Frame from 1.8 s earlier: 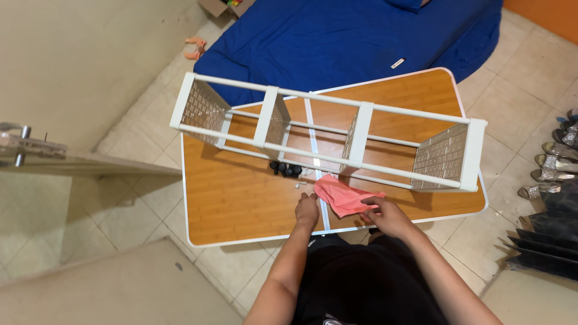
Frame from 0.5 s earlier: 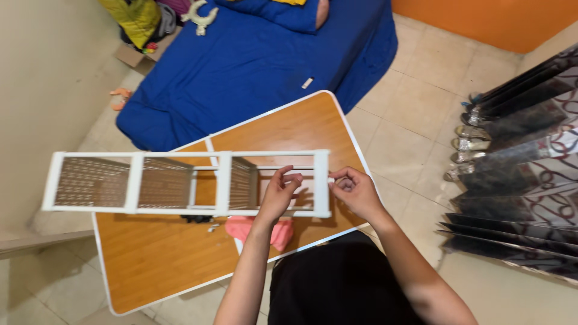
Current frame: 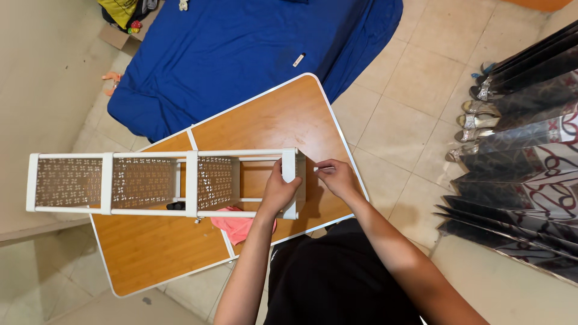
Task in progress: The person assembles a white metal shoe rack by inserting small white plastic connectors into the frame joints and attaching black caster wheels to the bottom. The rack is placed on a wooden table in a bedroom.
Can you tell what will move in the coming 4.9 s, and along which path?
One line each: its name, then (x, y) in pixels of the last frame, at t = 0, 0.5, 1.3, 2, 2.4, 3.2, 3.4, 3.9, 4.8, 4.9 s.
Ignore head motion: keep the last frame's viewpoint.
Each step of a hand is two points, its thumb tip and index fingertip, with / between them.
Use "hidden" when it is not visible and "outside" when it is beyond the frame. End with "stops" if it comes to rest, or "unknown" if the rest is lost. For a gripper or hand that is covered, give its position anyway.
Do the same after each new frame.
white four-tier rack: (172, 184) (179, 177) (167, 200) (199, 184) (188, 187) (187, 190) (193, 188) (185, 218) (195, 221) (198, 220)
left hand: (299, 177)/(285, 157) (296, 177)/(287, 154) (183, 192)/(173, 187) (143, 211)/(119, 218) (151, 194)/(146, 193) (131, 198)/(120, 190) (133, 200)/(123, 191) (127, 211)/(111, 197) (209, 284)/(207, 264) (213, 280)/(214, 270)
right hand: (317, 172)/(318, 167) (323, 162)/(318, 161) (297, 179)/(303, 185) (274, 202)/(290, 185) (243, 225)/(244, 215) (240, 230)/(256, 215) (232, 222)/(251, 216) (223, 215)/(226, 212) (220, 214)/(228, 223) (223, 209)/(231, 217)

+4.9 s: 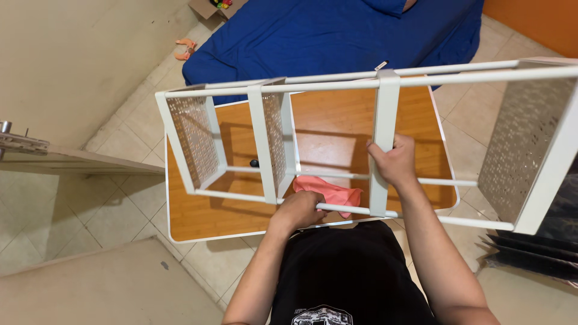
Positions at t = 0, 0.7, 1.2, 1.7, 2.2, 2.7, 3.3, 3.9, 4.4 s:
white four-tier rack: (348, 144) (319, 169) (302, 168) (304, 167) (330, 133) (322, 136) (309, 120) (303, 128) (299, 121)
left hand: (322, 218)/(321, 211) (333, 227)/(331, 220) (318, 198)/(313, 196) (310, 178)/(307, 175) (293, 140)/(291, 123) (328, 173)/(328, 154) (292, 149)/(300, 140) (329, 164)/(333, 153) (385, 165)/(392, 153)
right hand: (369, 142)/(374, 151) (359, 155)/(373, 148) (367, 192)/(380, 201) (355, 184)/(355, 175) (356, 161)/(361, 165) (354, 147)/(352, 146) (341, 130)/(339, 128) (336, 132)/(342, 136) (426, 159)/(418, 159)

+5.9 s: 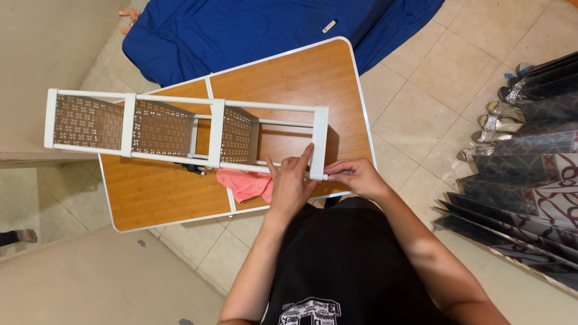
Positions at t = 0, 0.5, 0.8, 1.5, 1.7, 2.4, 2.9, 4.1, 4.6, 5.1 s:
small white plastic connector: hidden hidden hidden hidden hidden hidden hidden (166, 180) (215, 166) (291, 144)
left hand: (318, 186)/(310, 146) (325, 185)/(306, 148) (326, 182)/(306, 148) (327, 186)/(309, 153) (328, 187)/(311, 153) (213, 180)/(213, 175) (210, 181)/(210, 173) (167, 182)/(168, 175) (215, 170)/(215, 159) (285, 149)/(288, 139)
right hand: (331, 177)/(325, 172) (329, 177)/(323, 173) (329, 176)/(324, 175) (331, 180)/(327, 178) (335, 167)/(335, 162) (224, 186)/(225, 183) (205, 191)/(208, 186) (162, 187)/(161, 175) (216, 173)/(213, 161) (292, 151)/(291, 139)

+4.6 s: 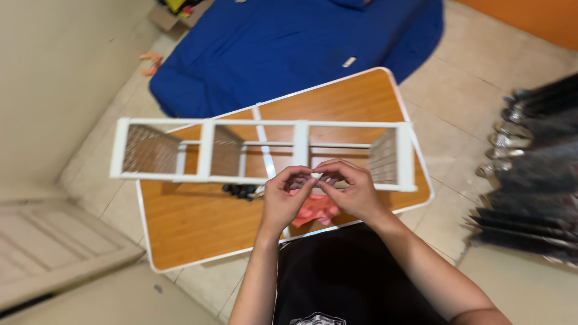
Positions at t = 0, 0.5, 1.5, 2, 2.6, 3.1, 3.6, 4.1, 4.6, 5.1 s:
small white plastic connector: (316, 176) (387, 153) (393, 125) (393, 125) (387, 129) (387, 132) (385, 132) (390, 131) (394, 131) (399, 130)
left hand: (314, 180)/(312, 171) (380, 158)/(381, 149) (399, 137)/(390, 116) (403, 135)/(396, 113) (400, 126)/(390, 118) (402, 128)/(383, 111) (401, 127)/(387, 111) (399, 131)/(388, 115) (343, 158)/(346, 152) (238, 206)/(243, 196)
right hand: (319, 183)/(317, 170) (392, 158)/(392, 147) (399, 129)/(397, 122) (399, 128)/(395, 122) (394, 132)/(386, 126) (393, 131)/(382, 127) (390, 132)/(381, 128) (399, 129)/(392, 123) (401, 139)/(397, 135) (289, 199)/(283, 194)

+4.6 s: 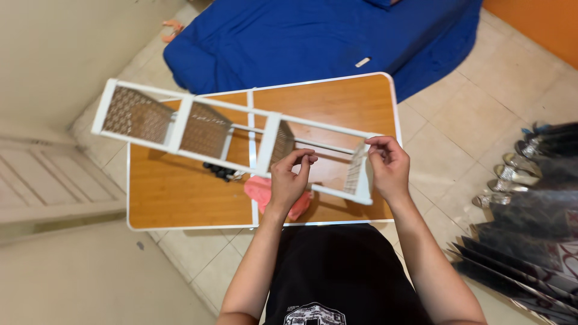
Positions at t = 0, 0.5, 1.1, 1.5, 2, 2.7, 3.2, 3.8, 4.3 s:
white four-tier rack: (235, 142) (235, 142) (235, 142) (235, 142) (235, 142) (235, 142) (231, 147) (229, 143) (224, 134)
small white plastic connector: hidden hidden hidden (229, 179) (228, 181) (238, 193) (277, 198) (295, 192) (293, 178)
left hand: (307, 156)/(312, 150) (205, 181)/(211, 172) (220, 187)/(224, 180) (230, 194)/(233, 185) (227, 189)/(227, 183) (234, 194)/(235, 192) (268, 167)/(255, 144) (264, 157)/(259, 134) (259, 148)/(251, 125)
right hand: (371, 149)/(368, 144) (248, 184)/(244, 178) (210, 193)/(207, 186) (236, 205)/(239, 202) (243, 201)/(246, 195) (241, 195)/(242, 192) (285, 197)/(281, 196) (301, 193)/(297, 189) (299, 179)/(296, 174)

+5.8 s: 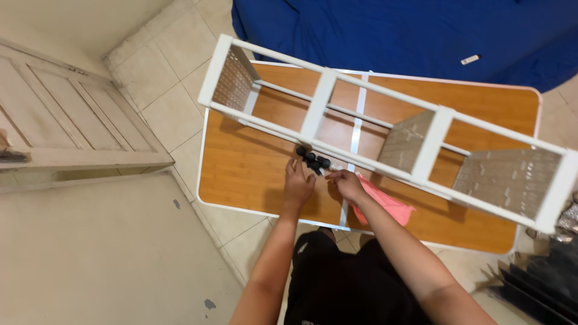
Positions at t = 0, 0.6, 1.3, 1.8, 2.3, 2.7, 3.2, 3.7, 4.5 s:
white four-tier rack: (377, 135) (377, 135) (377, 135) (377, 135) (387, 144) (404, 136) (423, 106) (415, 113) (379, 110)
black caster wheel: (301, 152) (299, 158) (278, 172) (229, 148) (212, 111) (219, 122) (245, 143) (253, 154) (251, 158)
left hand: (313, 175)/(300, 158) (302, 165)/(297, 152) (282, 174)/(274, 174) (237, 155)/(226, 145) (215, 116)/(213, 106) (225, 128)/(223, 120) (248, 148)/(247, 139) (255, 160)/(258, 152) (256, 158)/(258, 147)
right hand: (336, 177)/(326, 173) (331, 175)/(330, 169) (327, 195)/(323, 190) (321, 174)/(319, 160) (326, 149)/(321, 147) (347, 147)/(343, 147) (382, 139)/(375, 140) (314, 146)/(323, 134) (262, 161)/(261, 140)

